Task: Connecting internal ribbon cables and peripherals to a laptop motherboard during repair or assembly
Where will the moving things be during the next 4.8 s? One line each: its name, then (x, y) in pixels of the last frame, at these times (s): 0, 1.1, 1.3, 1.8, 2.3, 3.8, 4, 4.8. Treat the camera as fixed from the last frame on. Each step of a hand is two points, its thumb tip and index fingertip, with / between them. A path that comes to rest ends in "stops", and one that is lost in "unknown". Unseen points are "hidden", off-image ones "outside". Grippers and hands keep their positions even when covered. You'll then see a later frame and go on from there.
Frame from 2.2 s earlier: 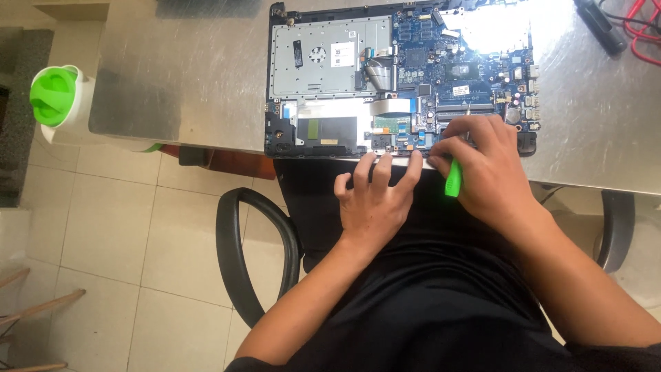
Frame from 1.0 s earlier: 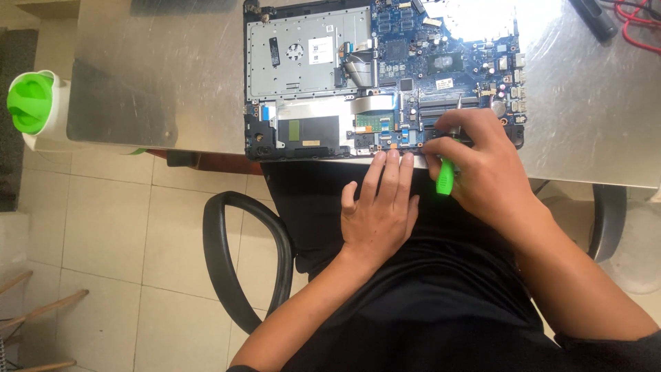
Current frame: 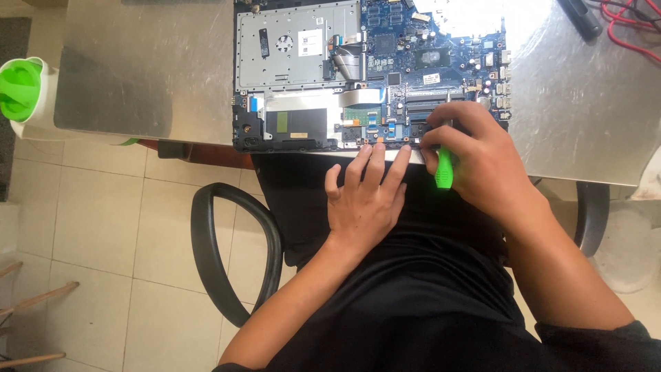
green-handled screwdriver: (444, 161) (432, 162) (438, 169) (435, 156) (435, 176) (416, 198) (421, 198) (444, 180)
right hand: (426, 141)/(428, 144) (421, 142)/(423, 147) (424, 144)/(422, 147) (418, 136)/(423, 138) (420, 146)/(422, 150) (412, 171)/(412, 146) (417, 172)/(413, 149) (425, 163)/(415, 141)

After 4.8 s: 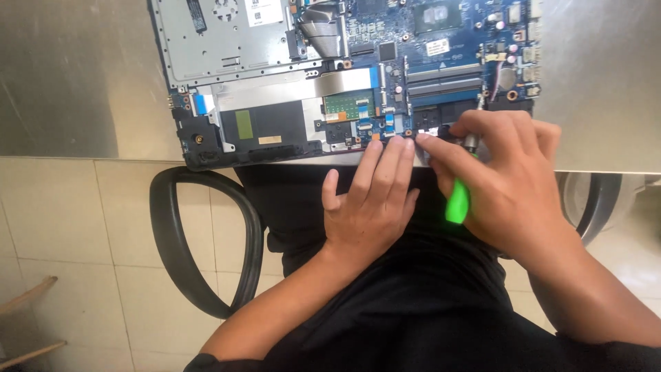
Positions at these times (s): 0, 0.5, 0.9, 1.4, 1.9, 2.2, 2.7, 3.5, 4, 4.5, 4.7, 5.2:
green-handled screwdriver: (462, 188) (522, 180) (488, 176) (493, 179) (491, 174) (480, 171) (498, 181) (523, 195) (465, 162) (471, 167) (558, 164) (506, 176)
left hand: (416, 186)/(410, 143) (409, 152)/(407, 143) (403, 156)/(405, 145) (405, 154)/(406, 145) (403, 157)/(406, 144) (405, 158)/(409, 142) (396, 146)/(409, 139) (416, 150)/(414, 142) (409, 150)/(412, 143) (407, 154)/(410, 142) (416, 156)/(413, 140) (411, 149)/(412, 141)
right hand: (435, 163)/(423, 140) (452, 165)/(466, 155) (430, 171)/(434, 154) (433, 179)/(435, 159) (428, 172)/(438, 148) (422, 167)/(443, 145) (433, 156)/(446, 162) (469, 157)/(473, 151) (425, 144)/(427, 138) (432, 150)/(432, 132) (499, 139)/(495, 130) (443, 171)/(453, 162)

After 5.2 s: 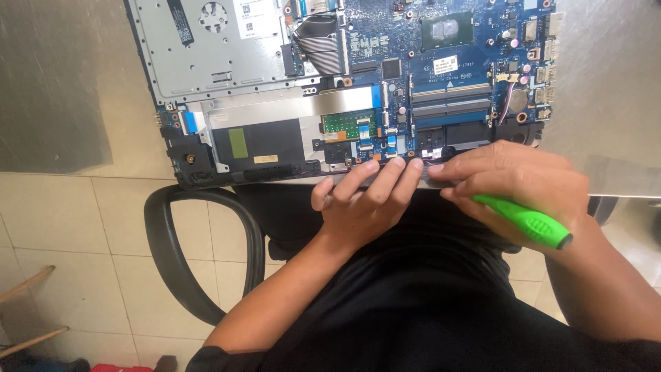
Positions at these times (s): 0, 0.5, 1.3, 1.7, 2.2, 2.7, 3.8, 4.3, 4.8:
green-handled screwdriver: (511, 212) (505, 208) (485, 164) (482, 117) (533, 208) (472, 207) (444, 207) (439, 214) (429, 217)
left hand: (413, 170)/(414, 164) (413, 172)/(415, 164) (410, 173)/(415, 164) (412, 174)/(412, 168) (418, 178)/(418, 164) (404, 182)/(420, 165) (375, 185)/(384, 167) (374, 176)/(384, 164) (354, 200)/(365, 183)
right hand: (446, 201)/(456, 192) (444, 194)/(463, 183) (432, 169)/(453, 157) (431, 151)/(452, 133) (474, 184)/(484, 173) (437, 170)/(451, 167) (439, 161)/(427, 160) (426, 167)/(418, 161) (407, 176)/(407, 164)

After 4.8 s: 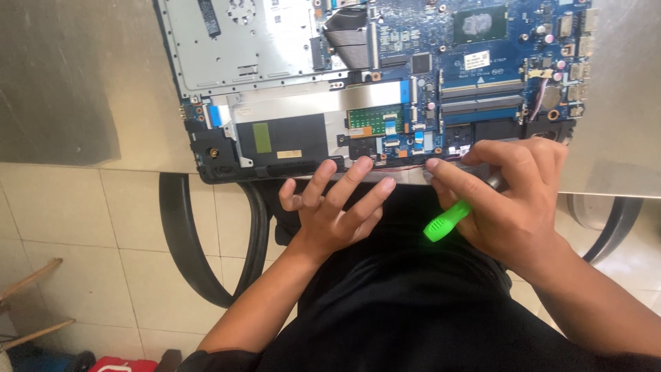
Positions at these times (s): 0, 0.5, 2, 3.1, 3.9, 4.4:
green-handled screwdriver: (454, 215) (413, 202) (428, 239) (470, 291) (479, 295) (480, 317)
left hand: (376, 197)/(389, 180) (365, 185)/(377, 168) (408, 206)/(401, 169) (418, 200)/(420, 167) (414, 204)/(416, 175) (410, 213)/(415, 182)
right hand: (432, 173)/(433, 161) (400, 163)/(413, 159) (415, 177)/(416, 166) (449, 206)/(441, 177) (459, 204)/(464, 170) (472, 208)/(459, 175)

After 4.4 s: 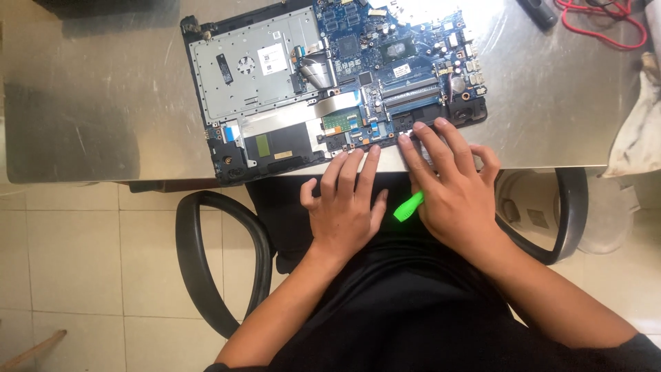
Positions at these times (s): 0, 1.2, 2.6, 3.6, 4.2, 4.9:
green-handled screwdriver: (416, 200) (502, 86) (494, 20) stops
left hand: (382, 185)/(374, 150) (400, 106)/(415, 77) (356, 127)/(359, 113) (371, 144)/(375, 133) (367, 153)/(370, 139) (396, 153)/(395, 128)
right hand: (421, 164)/(403, 137) (505, 84)/(476, 50) (485, 78)/(489, 46) (384, 133)/(396, 121) (399, 133)/(411, 123) (415, 136)/(418, 127)

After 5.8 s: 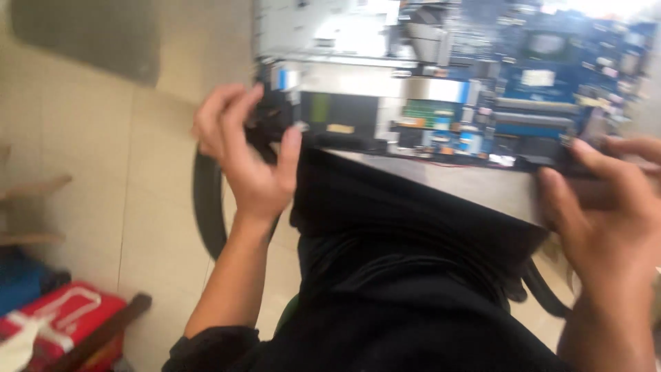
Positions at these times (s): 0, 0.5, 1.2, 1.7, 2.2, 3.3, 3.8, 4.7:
open laptop with exposed motherboard: (444, 56) (412, 64) (440, 55) stops
left hand: (291, 127)/(258, 91) (263, 129)/(238, 96) (342, 148)/(341, 142) (362, 166)/(371, 148) (397, 174)/(408, 160) (421, 179)/(435, 161) (444, 212)/(445, 166) (441, 185)/(458, 169)

